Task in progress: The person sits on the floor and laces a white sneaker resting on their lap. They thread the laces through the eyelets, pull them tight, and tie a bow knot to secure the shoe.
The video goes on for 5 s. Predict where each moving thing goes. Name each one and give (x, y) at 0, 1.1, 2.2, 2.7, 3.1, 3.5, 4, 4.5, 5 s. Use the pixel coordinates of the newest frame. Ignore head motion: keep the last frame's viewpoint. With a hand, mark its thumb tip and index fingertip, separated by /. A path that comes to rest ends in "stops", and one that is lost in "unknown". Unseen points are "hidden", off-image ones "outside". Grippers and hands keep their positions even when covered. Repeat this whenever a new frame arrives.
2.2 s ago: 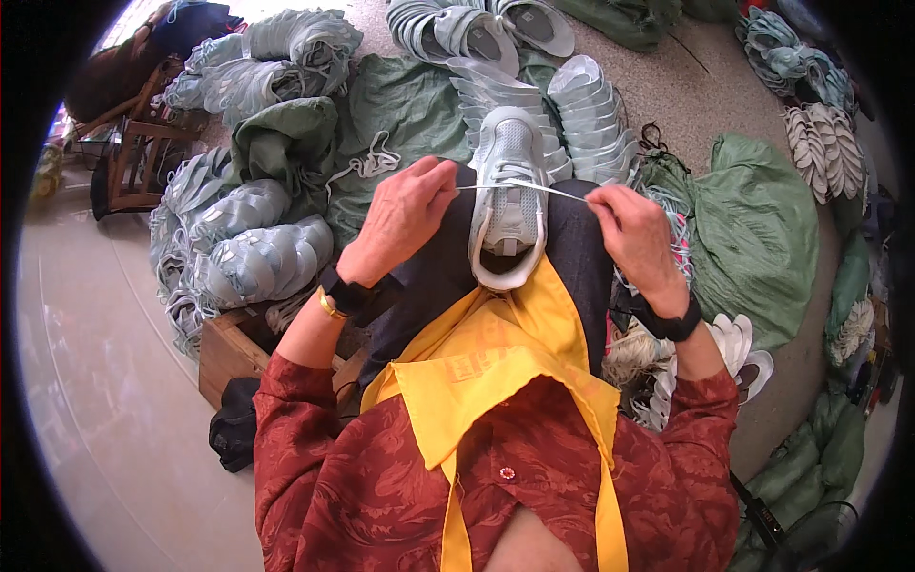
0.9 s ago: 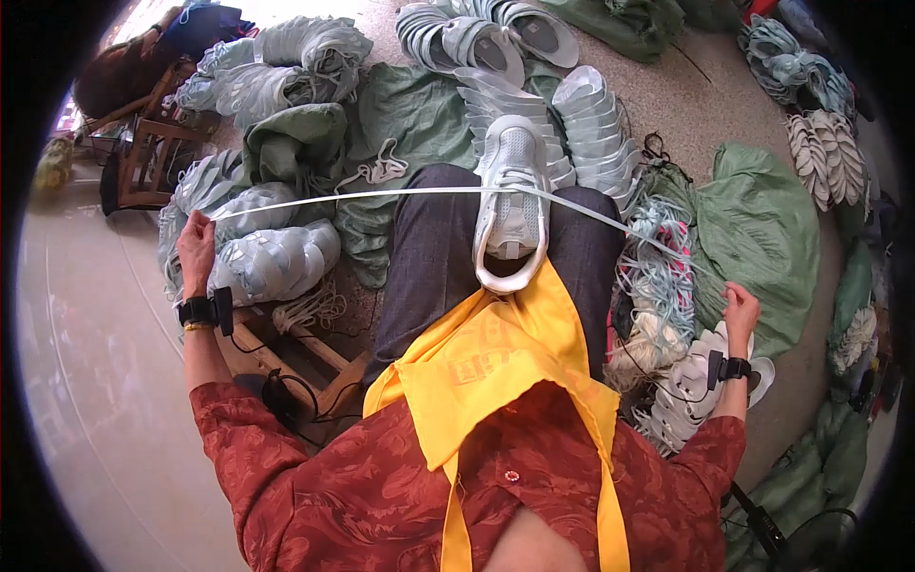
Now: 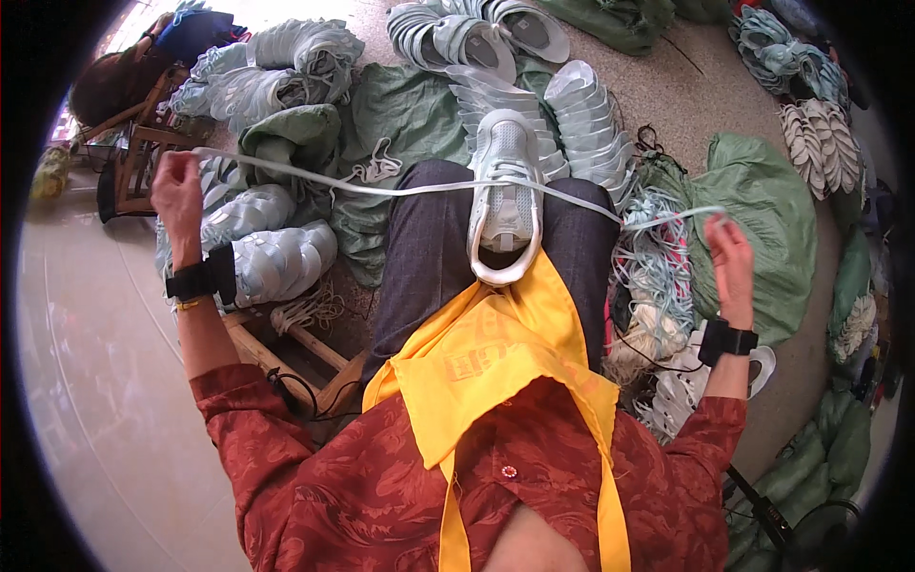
left hand: (193, 156)/(192, 159) (467, 187)/(462, 187) (474, 185)/(470, 183) (483, 184)/(481, 181) (481, 186)/(473, 182) (485, 184)/(477, 177) (493, 198)/(479, 179) (484, 198)/(477, 184) (482, 198)/(476, 185)
right hand: (718, 228)/(711, 223) (548, 183)/(543, 167) (546, 184)/(545, 177) (544, 183)/(550, 179) (536, 192)/(544, 188) (540, 194)/(538, 185) (533, 192)/(533, 189) (497, 195)/(499, 188) (537, 171)/(539, 182)

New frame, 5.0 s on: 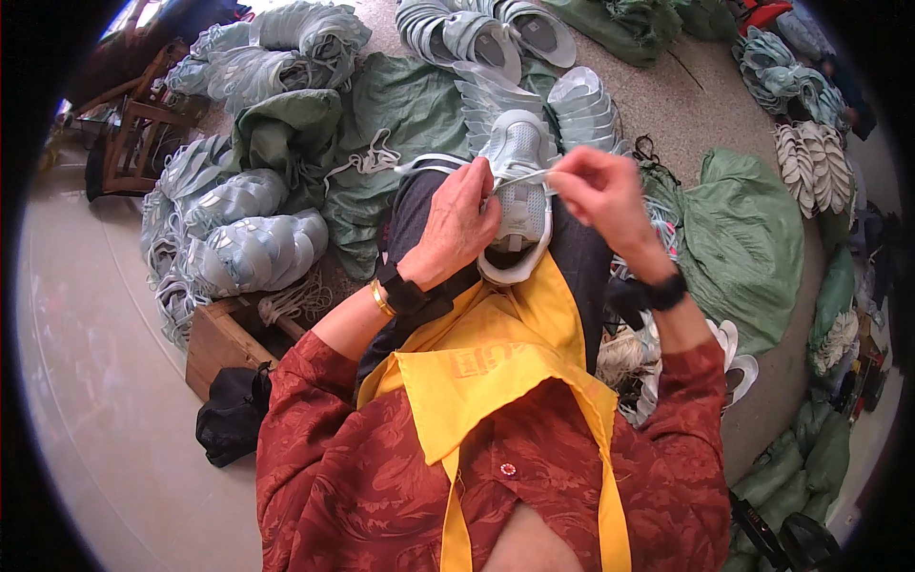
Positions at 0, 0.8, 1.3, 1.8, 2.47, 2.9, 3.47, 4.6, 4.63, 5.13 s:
left hand: (489, 196)/(485, 184) (379, 159)/(380, 180) (420, 180)/(406, 167) (486, 182)/(483, 174) (502, 198)/(489, 193) (482, 208)/(467, 205) (480, 207)/(471, 202) (476, 204)/(474, 203) (478, 204)/(476, 204) (471, 191)/(467, 190)
right hand: (552, 174)/(552, 185) (689, 209)/(684, 217) (634, 219)/(629, 212) (566, 213)/(568, 214) (555, 192)/(559, 188) (549, 202)/(553, 198) (544, 205)/(550, 202) (599, 149)/(598, 143) (596, 137)/(594, 131) (547, 174)/(552, 199)

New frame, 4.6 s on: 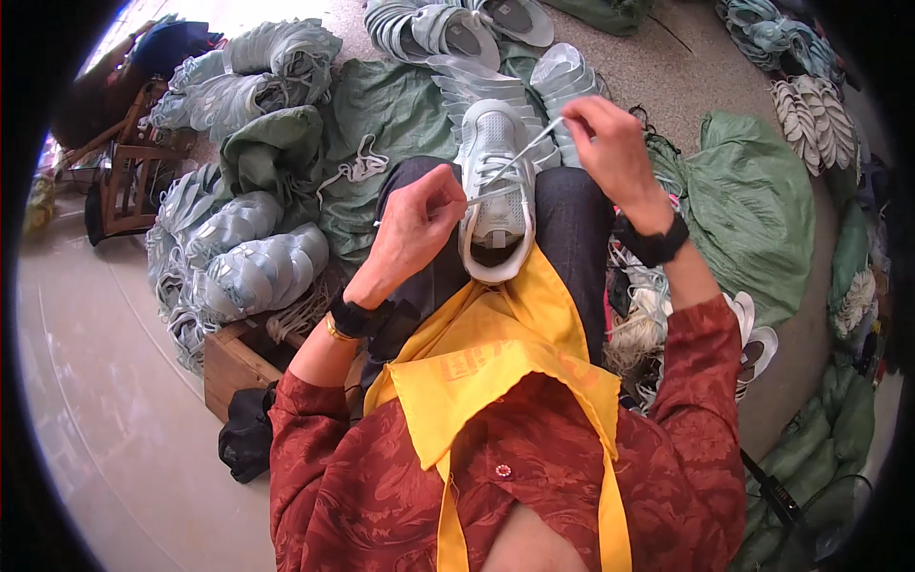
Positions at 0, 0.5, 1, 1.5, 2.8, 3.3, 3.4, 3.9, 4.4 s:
left hand: (457, 204)/(455, 204) (444, 193)/(440, 194) (464, 195)/(461, 198) (495, 210)/(485, 202) (482, 180)/(474, 176) (482, 181)/(475, 177) (483, 179)/(474, 177) (480, 173)/(477, 169) (486, 193)/(483, 186)
right hand: (571, 117)/(569, 110) (520, 165)/(531, 190) (649, 175)/(652, 215) (524, 207)/(512, 189) (524, 186)/(531, 186) (514, 187)/(517, 187) (511, 186)/(514, 186) (508, 187)/(507, 188) (506, 188)/(506, 191)

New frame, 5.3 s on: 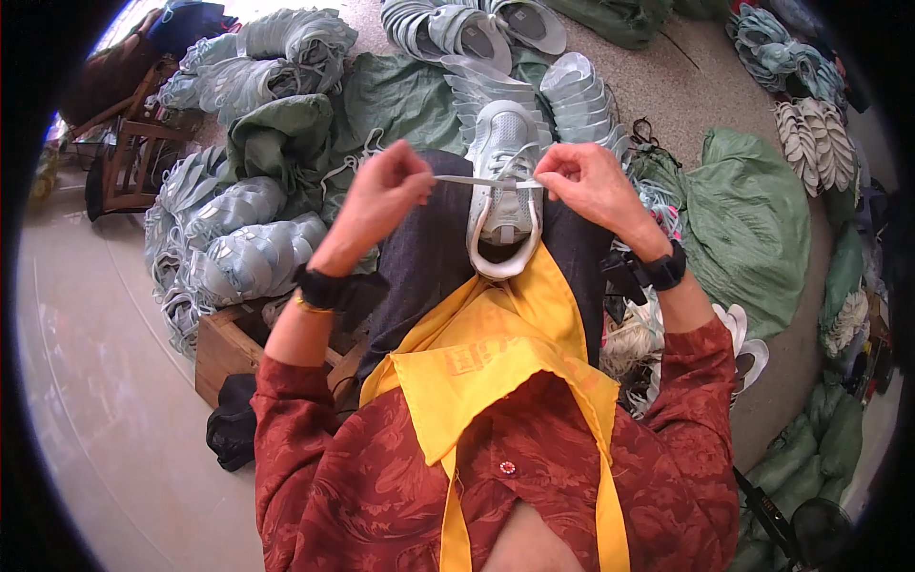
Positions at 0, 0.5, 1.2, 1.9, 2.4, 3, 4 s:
pale flat shoelace: (505, 180) (496, 182) (495, 181) (532, 189) (507, 173) (505, 173) (507, 189)
left hand: (431, 176)/(424, 179) (247, 211)/(244, 216) (261, 226)/(254, 222) (527, 199)/(531, 180) (473, 151)/(462, 154) (424, 136)/(401, 146) (504, 201)/(503, 194)
right hand: (541, 174)/(541, 177) (518, 171)/(514, 171) (522, 160)/(522, 155) (573, 202)/(577, 197) (645, 217)/(639, 204) (648, 218)/(650, 209) (519, 207)/(524, 193)

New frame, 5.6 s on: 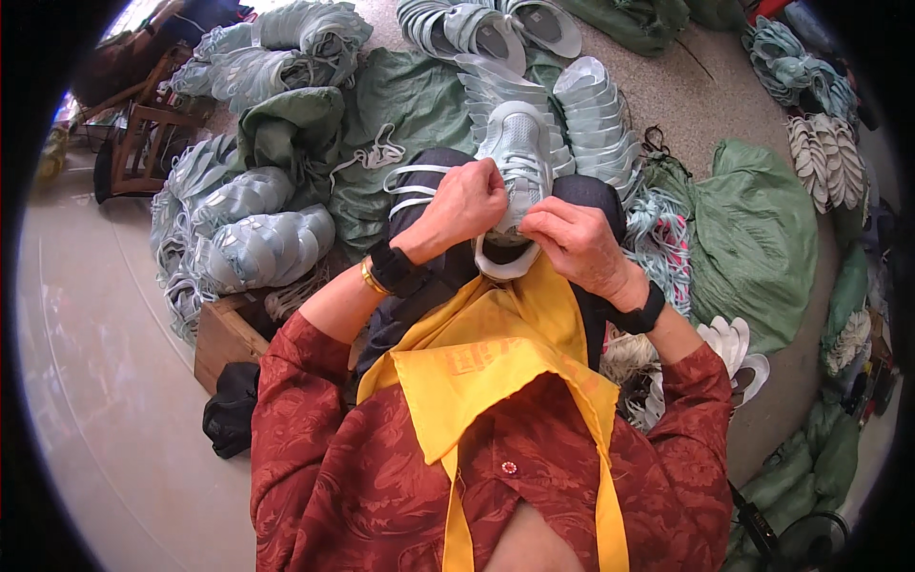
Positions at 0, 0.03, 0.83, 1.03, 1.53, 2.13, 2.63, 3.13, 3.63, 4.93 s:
left hand: (497, 187)/(493, 187) (498, 187)/(494, 187) (506, 184)/(505, 178) (505, 185)/(506, 179) (507, 182)/(509, 180) (490, 175)/(486, 172) (481, 165)/(480, 163) (480, 191)/(480, 177) (469, 191)/(461, 184) (262, 201)/(255, 200)
right hand: (535, 231)/(531, 227) (535, 231)/(531, 227) (546, 195)/(546, 186) (544, 187)/(544, 182) (538, 187)/(537, 180) (579, 195)/(580, 197) (746, 211)/(742, 198) (744, 247)/(740, 239) (566, 204)/(566, 189) (714, 260)/(710, 252)

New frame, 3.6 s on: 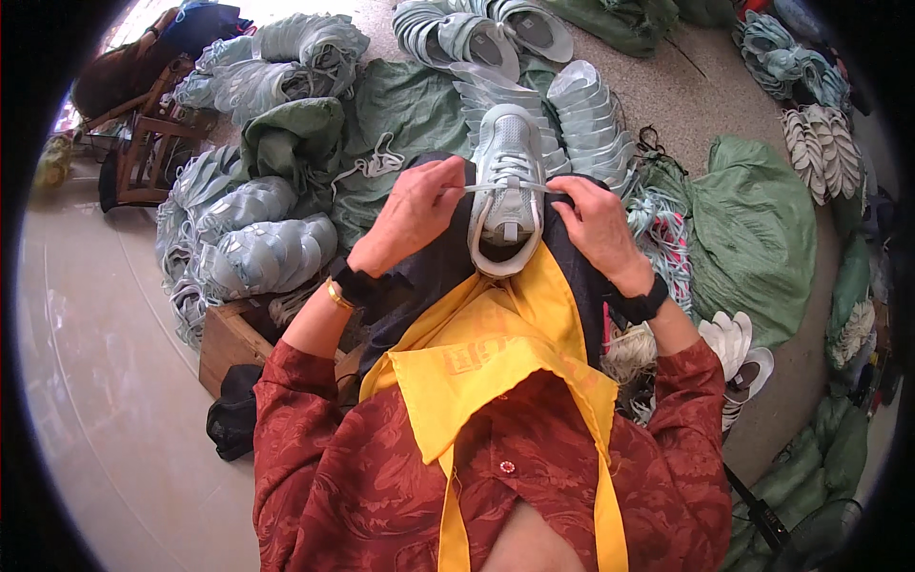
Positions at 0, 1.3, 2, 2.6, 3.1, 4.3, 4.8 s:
left hand: (463, 193)/(455, 186) (265, 209)/(259, 208) (231, 199)/(225, 198) (232, 83)/(233, 80) (450, 211)/(442, 211) (470, 195)/(466, 192) (469, 192)/(466, 188)
right hand: (558, 202)/(557, 187) (711, 252)/(707, 245) (724, 263)/(721, 256) (714, 194)/(708, 191) (561, 208)/(557, 205) (541, 194)/(543, 190) (546, 191)/(545, 184)

